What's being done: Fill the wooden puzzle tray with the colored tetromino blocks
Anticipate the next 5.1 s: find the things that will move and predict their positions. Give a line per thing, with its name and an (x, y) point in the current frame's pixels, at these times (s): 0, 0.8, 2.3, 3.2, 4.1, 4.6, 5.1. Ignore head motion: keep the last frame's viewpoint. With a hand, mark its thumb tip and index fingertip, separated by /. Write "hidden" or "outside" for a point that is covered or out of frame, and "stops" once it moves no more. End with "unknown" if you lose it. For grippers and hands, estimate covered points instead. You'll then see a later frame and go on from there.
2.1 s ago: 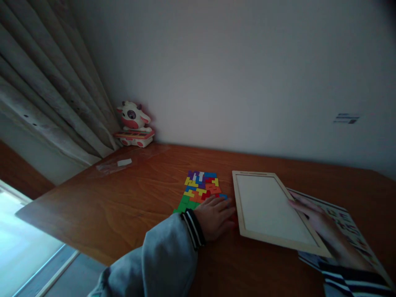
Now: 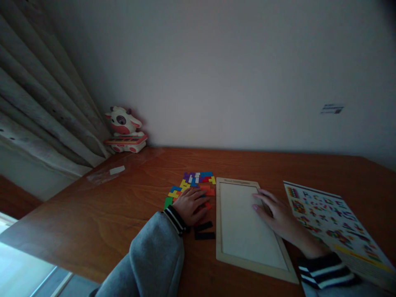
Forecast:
black straight block: (205, 236) (205, 236) (205, 236) (209, 233) (204, 223) (204, 228) (204, 228)
left hand: (207, 211)/(211, 199) (205, 204)/(206, 193) (209, 208)/(210, 200) (211, 244)/(217, 212) (209, 215)/(211, 209) (211, 220)/(211, 210) (209, 214)/(211, 210)

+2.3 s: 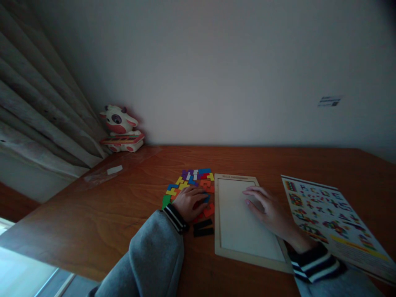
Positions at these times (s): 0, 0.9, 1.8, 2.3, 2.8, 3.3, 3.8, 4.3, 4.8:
orange U-shaped block: (209, 211) hidden hidden (206, 210) (206, 209) (209, 201) (212, 194) (228, 215) (238, 201)
black straight block: (204, 233) (206, 229) (202, 219) (203, 224) stops
left hand: (207, 205)/(209, 197) (210, 240)/(216, 208) (207, 211)/(209, 205) (209, 216)/(210, 206) (207, 211)/(209, 206) (203, 196)/(206, 196) (207, 191)/(208, 195) (226, 219)/(223, 213) (218, 212)/(216, 195)
right hand: (248, 201)/(243, 194) (247, 202)/(243, 194) (248, 201)/(244, 194) (247, 202)/(244, 194) (247, 202)/(244, 194) (247, 202)/(243, 195) (243, 202)/(237, 197) (228, 222)/(224, 217) (238, 202)/(236, 202)

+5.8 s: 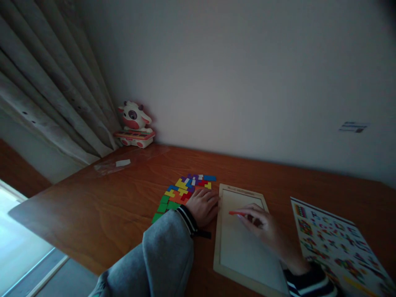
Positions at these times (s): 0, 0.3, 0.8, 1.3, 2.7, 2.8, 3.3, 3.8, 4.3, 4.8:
orange U-shaped block: (238, 214) (231, 224) (230, 245) (228, 262) stops
orange U-shaped block: hidden hidden hidden hidden (205, 194) (205, 195) (210, 196) (210, 195) (233, 212) (237, 214)
left hand: (219, 210)/(221, 200) (223, 219)/(227, 213) (222, 219)/(226, 213) (221, 220)/(227, 214) (206, 199)/(205, 189) (206, 199)/(205, 188) (210, 201)/(210, 201) (211, 197)/(212, 198) (228, 218)/(233, 217) (223, 211)/(229, 204)
right hand: (240, 217)/(234, 215) (237, 231)/(229, 225) (231, 249)/(227, 240) (219, 259)/(224, 248) (246, 209)/(238, 213) (245, 209)/(238, 214) (246, 209)/(239, 214) (247, 208)/(240, 214) (239, 213)/(234, 219) (243, 213)/(243, 221)

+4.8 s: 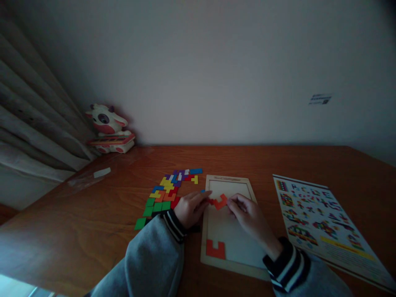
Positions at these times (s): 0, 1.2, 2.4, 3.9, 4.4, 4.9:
wooden puzzle tray: (232, 220) (222, 207) stops
orange U-shaped block: (222, 202) (239, 195) (240, 226) (244, 238) stops
orange U-shaped block: (212, 201) (205, 199) (205, 202) (220, 215) (224, 199) (225, 199)
left hand: (208, 202)/(213, 195) (206, 201)/(207, 196) (209, 204)/(208, 203) (216, 219)/(217, 212) (196, 195)/(187, 188) (187, 197)/(184, 196)
right hand: (227, 200)/(228, 208) (244, 189)/(248, 199) (235, 226)/(239, 225) (223, 221)/(221, 215) (231, 204)/(230, 206) (231, 204)/(230, 205)

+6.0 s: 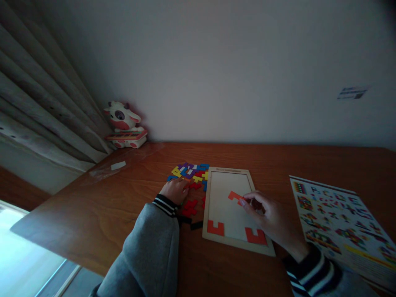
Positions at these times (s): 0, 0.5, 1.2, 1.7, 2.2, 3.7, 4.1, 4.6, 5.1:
orange U-shaped block: (236, 198) (237, 197) (235, 199) (235, 199) (235, 197) (234, 206) (232, 223) (232, 232) (233, 233)
left hand: (186, 189)/(188, 187) (192, 193)/(193, 184) (190, 191)/(193, 186) (191, 192)/(194, 187) (191, 193)/(193, 187) (205, 181)/(205, 185) (213, 192)/(212, 190) (215, 195)/(215, 193) (217, 197)/(217, 195)
right hand: (243, 202)/(242, 203) (243, 202)/(242, 203) (242, 203)/(241, 205) (242, 203)/(242, 205) (243, 202)/(241, 203) (240, 205)/(236, 203) (235, 224)/(232, 219) (232, 227)/(232, 229) (240, 212)/(247, 227)

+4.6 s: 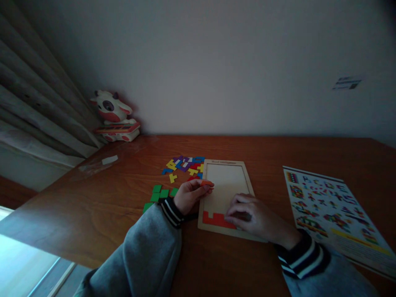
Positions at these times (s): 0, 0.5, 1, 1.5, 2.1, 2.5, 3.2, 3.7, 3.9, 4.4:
orange notched block: (207, 183) (208, 185) (220, 197) (223, 201) (229, 190) (228, 190) (226, 192) (227, 193) (230, 187) (236, 195)
orange notched block: hidden hidden (214, 191) (216, 195) (208, 183) (216, 192) (218, 196) (219, 197) (214, 188) (212, 190)
left hand: (211, 187)/(210, 185) (212, 189)/(212, 186) (217, 197)/(221, 195) (218, 199)/(223, 201) (207, 181)/(210, 184) (219, 194)/(217, 194) (221, 200)/(219, 199) (222, 201)/(220, 201) (216, 191)/(213, 192) (216, 191)/(211, 193)
right hand: (226, 218)/(227, 219) (235, 202)/(242, 216) (229, 207)/(226, 201) (226, 210)/(226, 208) (234, 195)/(231, 190) (231, 196)/(232, 194) (228, 199)/(229, 199) (228, 199)/(227, 200) (236, 192)/(232, 188) (241, 192)/(238, 190)

